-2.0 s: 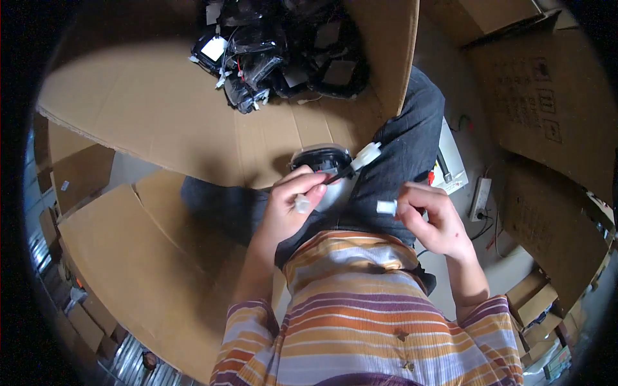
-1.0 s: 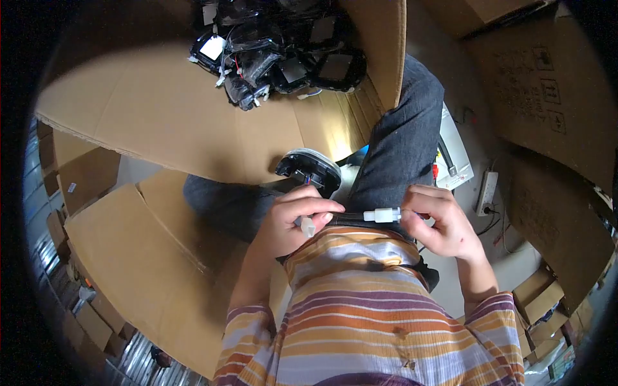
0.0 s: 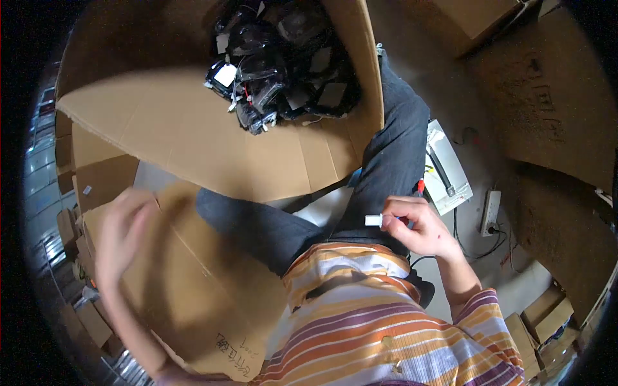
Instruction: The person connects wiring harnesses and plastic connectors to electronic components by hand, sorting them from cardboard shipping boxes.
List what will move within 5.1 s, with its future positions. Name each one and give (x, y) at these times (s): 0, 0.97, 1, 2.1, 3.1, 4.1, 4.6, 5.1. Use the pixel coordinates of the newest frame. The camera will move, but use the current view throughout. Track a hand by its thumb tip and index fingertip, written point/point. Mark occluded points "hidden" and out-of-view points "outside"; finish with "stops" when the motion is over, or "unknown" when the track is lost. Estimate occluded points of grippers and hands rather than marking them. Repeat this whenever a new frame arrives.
white test connector with wires: (374, 221) (389, 193) (387, 195) (372, 208) (336, 242) (331, 259) (337, 251) (359, 237)
black lamp unit with wires: (332, 96) (332, 112) (329, 112) (315, 141) (315, 195) (310, 202) (315, 200) (315, 182)
left hand: (143, 223)/(144, 210) (342, 96)/(322, 93) (339, 95)/(320, 93) (297, 138)/(308, 136) (306, 214)/(330, 222) (331, 278)/(348, 279) (339, 273)/(343, 270) (323, 238)/(331, 236)
right hand: (386, 224)/(388, 226) (400, 193)/(400, 198) (399, 195)/(399, 199) (385, 209)/(385, 213) (351, 243)/(354, 244) (347, 260)/(354, 254) (351, 258)/(359, 248) (375, 237)/(379, 238)

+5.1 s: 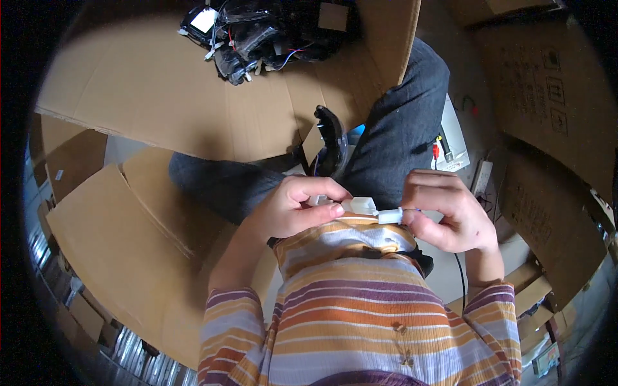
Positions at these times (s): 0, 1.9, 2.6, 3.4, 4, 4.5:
white test connector with wires: (390, 216) (397, 202) (393, 164) (365, 191) (378, 198) (368, 209)
black lamp unit with wires: (328, 142) (103, 321) hidden hidden hidden hidden
black lamp unit with wires: hidden hidden (310, 2) (319, 101) (304, 127) (324, 148)
right hand: (411, 218)/(412, 217) (411, 209)/(412, 208) (414, 161)/(411, 166) (383, 193)/(385, 193) (397, 202)/(395, 202) (386, 213)/(389, 212)

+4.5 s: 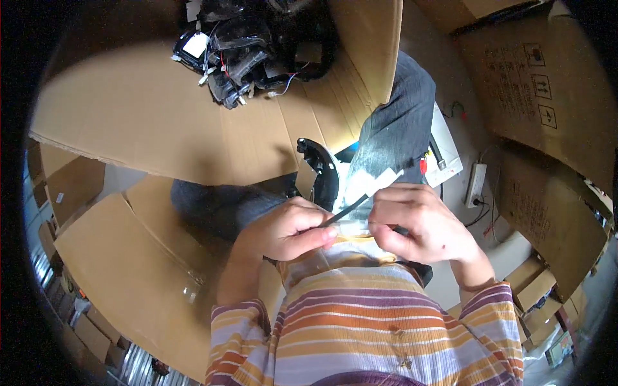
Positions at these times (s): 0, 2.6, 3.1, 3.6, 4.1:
white test connector with wires: (363, 228) (386, 221) (388, 197) (371, 172) (366, 187)
black lamp unit with wires: (320, 174) (118, 360) hidden hidden hidden
right hand: (380, 231)/(383, 229) (401, 225)/(401, 223) (403, 200)/(403, 202) (385, 175)/(385, 179) (379, 192)/(380, 192)

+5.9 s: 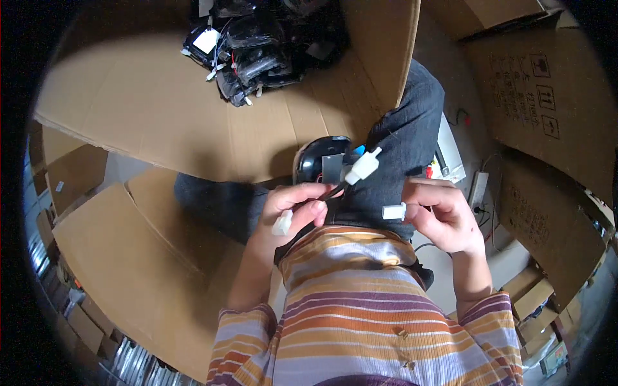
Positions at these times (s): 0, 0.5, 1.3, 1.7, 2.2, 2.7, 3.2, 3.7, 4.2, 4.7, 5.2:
white test connector with wires: (394, 211) (383, 221) (386, 212) (381, 197) (411, 203) (380, 233) (375, 208) (359, 192) (355, 189) (341, 208) (326, 218)
black lamp unit with wires: (323, 162) (309, 144) (311, 151) (313, 153) (190, 208) (124, 334) hidden hidden hidden hidden hidden
black lamp unit with wires: (254, 31) (254, 31) (254, 31) (254, 31) (254, 31) (254, 31) (254, 31) (258, 35) (264, 35) (283, 119) (327, 173)
left hand: (322, 206)/(331, 194) (320, 201)/(326, 191) (312, 201)/(320, 188) (315, 199)/(326, 187) (115, 353)/(99, 319) (97, 337)/(86, 325) (239, 60)/(246, 61) (242, 24)/(247, 28) (250, 11)/(255, 10) (299, 150)/(303, 156) (350, 232)/(348, 209)
right hand: (407, 212)/(407, 217) (397, 225)/(394, 230) (402, 216)/(402, 216) (398, 202)/(398, 205) (423, 215)/(415, 208) (396, 234)/(393, 227) (392, 210)/(387, 205) (373, 194)/(370, 189) (369, 190)/(365, 185) (358, 208)/(353, 203) (342, 221)/(339, 214)

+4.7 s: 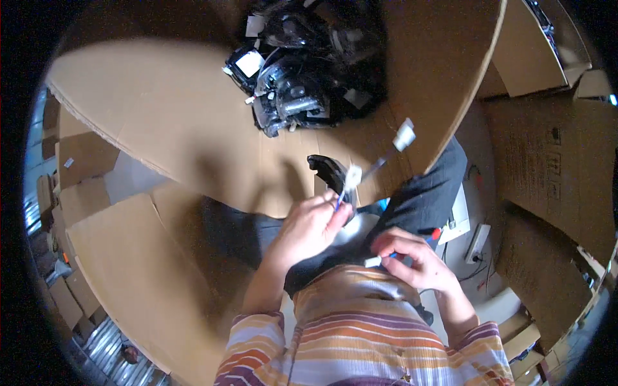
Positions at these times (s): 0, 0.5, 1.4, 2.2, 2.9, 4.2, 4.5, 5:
white test connector with wires: (373, 262) (360, 269) (383, 300) (383, 269) (395, 282) (416, 266) (402, 258) (394, 228)
black lamp unit with wires: (334, 179) (367, 234) (372, 226) (354, 230) (351, 229) (111, 335) hidden hidden
left hand: (343, 209)/(344, 212) (373, 279)/(374, 261) (369, 265)/(383, 258) (361, 272)/(375, 258) (353, 264)/(364, 257) unknown
right hand: (386, 263)/(383, 259) (372, 272)/(371, 267) (394, 301)/(393, 296) (393, 275)/(400, 268) (409, 283)/(411, 280) (427, 269)/(428, 264) (414, 263)/(414, 258) (405, 231)/(405, 227)

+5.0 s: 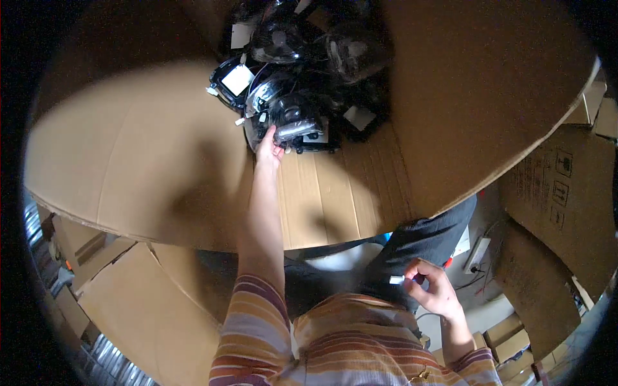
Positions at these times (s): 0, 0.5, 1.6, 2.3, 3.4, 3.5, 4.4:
white test connector with wires: (397, 280) (391, 283) (394, 296) (389, 330) (417, 315) (426, 326) (402, 332)
black lamp unit with wires: (295, 123) (317, 150) (346, 192) (350, 264) (347, 261) (348, 268) (348, 276)
left hand: (275, 124)/(278, 129) (335, 175)/(326, 170) (342, 199)/(346, 202) (358, 296)/(370, 281) (352, 302)/(370, 294) (348, 303)/(363, 299) (352, 316)/(358, 314)
right hand: (407, 284)/(407, 280) (401, 287)/(402, 281) (405, 300)/(406, 296) (401, 335)/(402, 329) (429, 320)/(429, 316) (436, 329)/(437, 326) (416, 334)/(420, 332)

